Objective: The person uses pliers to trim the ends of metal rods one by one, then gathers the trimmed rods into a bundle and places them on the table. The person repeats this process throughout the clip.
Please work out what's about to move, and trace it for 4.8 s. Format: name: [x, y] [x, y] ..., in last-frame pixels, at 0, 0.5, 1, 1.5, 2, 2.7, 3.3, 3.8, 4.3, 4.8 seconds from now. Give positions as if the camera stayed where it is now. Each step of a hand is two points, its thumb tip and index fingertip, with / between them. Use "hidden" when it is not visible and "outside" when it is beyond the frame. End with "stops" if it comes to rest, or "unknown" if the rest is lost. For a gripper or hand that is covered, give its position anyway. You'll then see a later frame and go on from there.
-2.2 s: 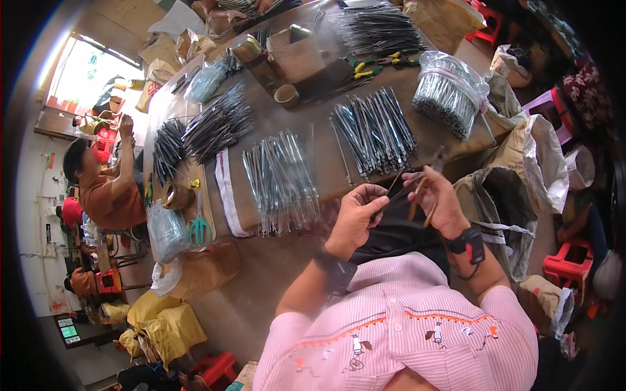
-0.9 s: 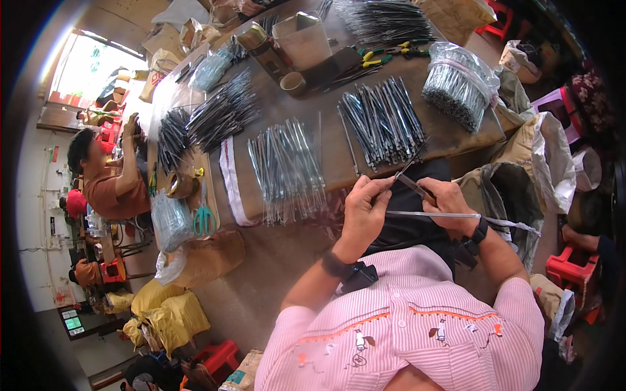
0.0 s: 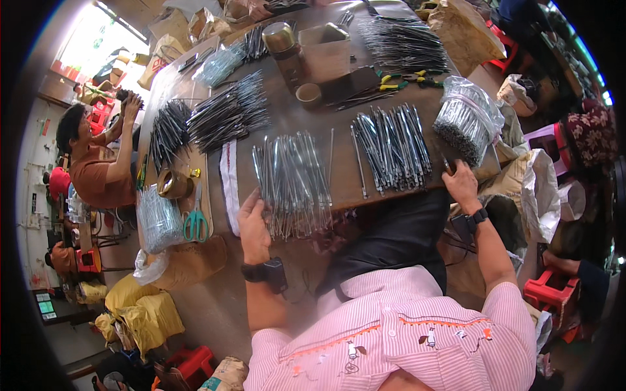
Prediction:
bundle of trimmed metal rods: [292, 184] [294, 182] [296, 183] [309, 182] [308, 184] [288, 213] [283, 230] [278, 187] [317, 148] [312, 142]
left hand: [261, 197]/[260, 187] [275, 201]/[268, 191] [282, 190]/[266, 184] [299, 193]/[291, 180] [294, 191]/[278, 176] [313, 216]/[323, 206] [314, 226]/[320, 225] [301, 192]/[297, 181] [338, 187]/[298, 137] [340, 178]/[286, 138]
right hand: [447, 172]/[454, 162] [420, 162]/[415, 149] [345, 176]/[292, 170] [332, 176]/[284, 177] [322, 180]/[292, 179] [310, 217]/[294, 201] [306, 224]/[296, 213] [291, 200]/[278, 166] [312, 177]/[304, 138] [299, 167]/[300, 129]

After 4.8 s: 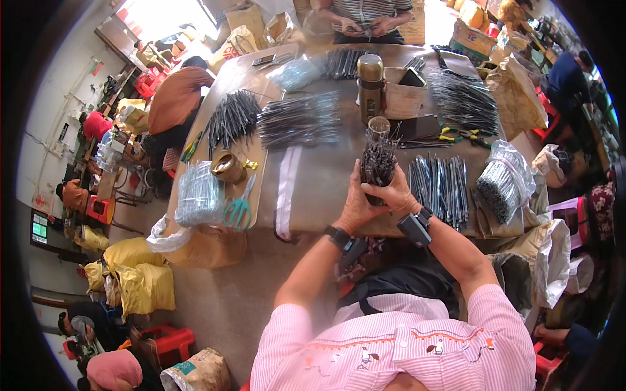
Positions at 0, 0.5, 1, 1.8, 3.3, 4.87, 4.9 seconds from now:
bundle of trimmed metal rods: [378, 169] [376, 174] [377, 188] [380, 185] [385, 178] [369, 249] [370, 250]
left hand: [390, 208]/[353, 159] [385, 199]/[357, 169] [385, 205]/[354, 178] [383, 200]/[372, 177] [386, 201]/[375, 183] [363, 306]/[375, 281] [363, 309]/[375, 284]
right hand: [362, 187]/[370, 155] [359, 194]/[378, 156] [365, 209]/[375, 166] [369, 207]/[380, 161] [371, 202]/[378, 171] [419, 225]/[416, 213] [417, 228]/[414, 216]

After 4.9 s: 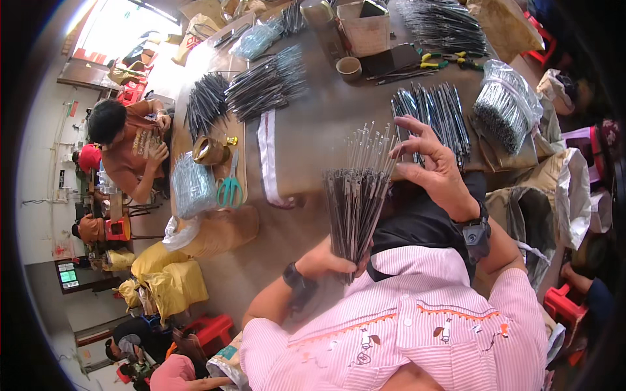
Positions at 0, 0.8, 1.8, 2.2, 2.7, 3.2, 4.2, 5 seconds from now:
bundle of trimmed metal rods: [355, 203] [359, 213] [371, 212] [376, 213] [369, 212] [376, 215] [376, 210] [378, 209]
left hand: [355, 271]/[370, 240] [354, 279]/[365, 248] [357, 272]/[361, 251] [355, 274]/[363, 243] [326, 244]/[325, 211] [319, 232]/[326, 209] [313, 233]/[322, 201] [321, 237]/[326, 205]
right hand: [402, 170]/[395, 157] [395, 184]/[394, 174] [401, 188]/[402, 179] [423, 157]/[425, 151] [443, 154]/[436, 152] [406, 181]/[411, 177] [418, 184]/[418, 182] [410, 187]/[415, 177]

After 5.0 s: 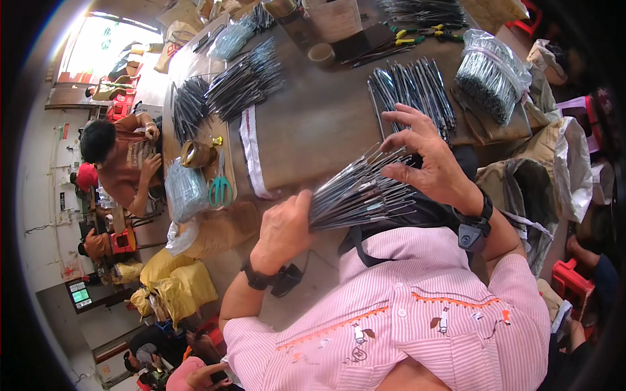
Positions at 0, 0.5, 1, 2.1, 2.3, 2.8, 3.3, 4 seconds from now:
bundle of trimmed metal rods: [358, 194] [355, 189] [351, 178] [353, 180] [346, 174] [352, 174] stops
left hand: [307, 227]/[308, 195] [309, 228]/[305, 195] [297, 211]/[296, 188] [295, 210]/[299, 187] [292, 211]/[292, 186] [298, 212]/[297, 184] [304, 218]/[297, 183] [303, 217]/[297, 185]
right hand: [386, 168]/[390, 157] [401, 153]/[406, 145] [403, 184]/[400, 185] [407, 184]/[403, 181] [418, 187]/[410, 181] [402, 191]/[400, 183] [421, 173]/[415, 168] [416, 177]/[411, 173]

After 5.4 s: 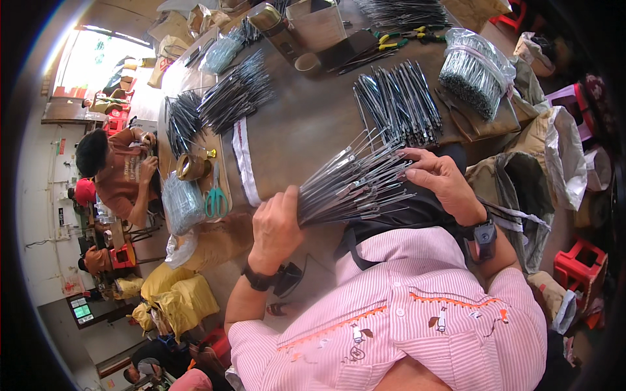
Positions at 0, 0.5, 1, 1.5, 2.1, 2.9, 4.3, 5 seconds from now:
left hand: [298, 221]/[294, 187] [294, 212]/[295, 184] [293, 209]/[297, 184] [287, 209]/[290, 187] [294, 213]/[294, 183] [297, 214]/[298, 183] [298, 220]/[294, 187] [290, 219]/[288, 191]
right hand: [406, 180]/[401, 176] [403, 175]/[400, 176] [405, 183]/[402, 177] [415, 176]/[414, 177] [403, 189]/[398, 187] [418, 181]/[414, 181] [403, 175]/[406, 168] [398, 155]/[396, 146]

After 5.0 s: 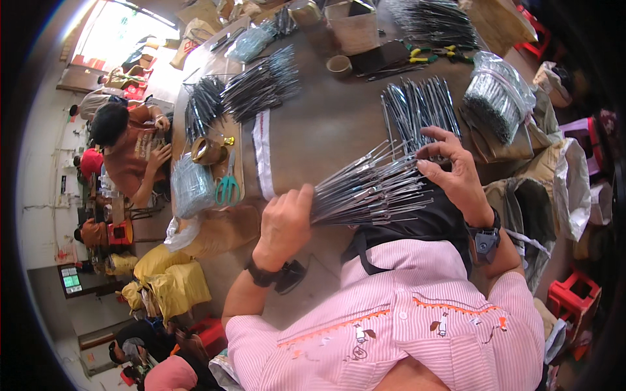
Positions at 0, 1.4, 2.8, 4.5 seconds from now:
bundle of trimmed metal rods: [367, 190] [352, 195] [265, 105] [273, 111]
left hand: [306, 216]/[310, 187] [302, 210]/[302, 189] [235, 124]/[234, 115] [241, 132]/[243, 111]
right hand: [423, 166]/[421, 157] [417, 161]/[416, 164] [349, 182]/[342, 150] [348, 188]/[340, 154]

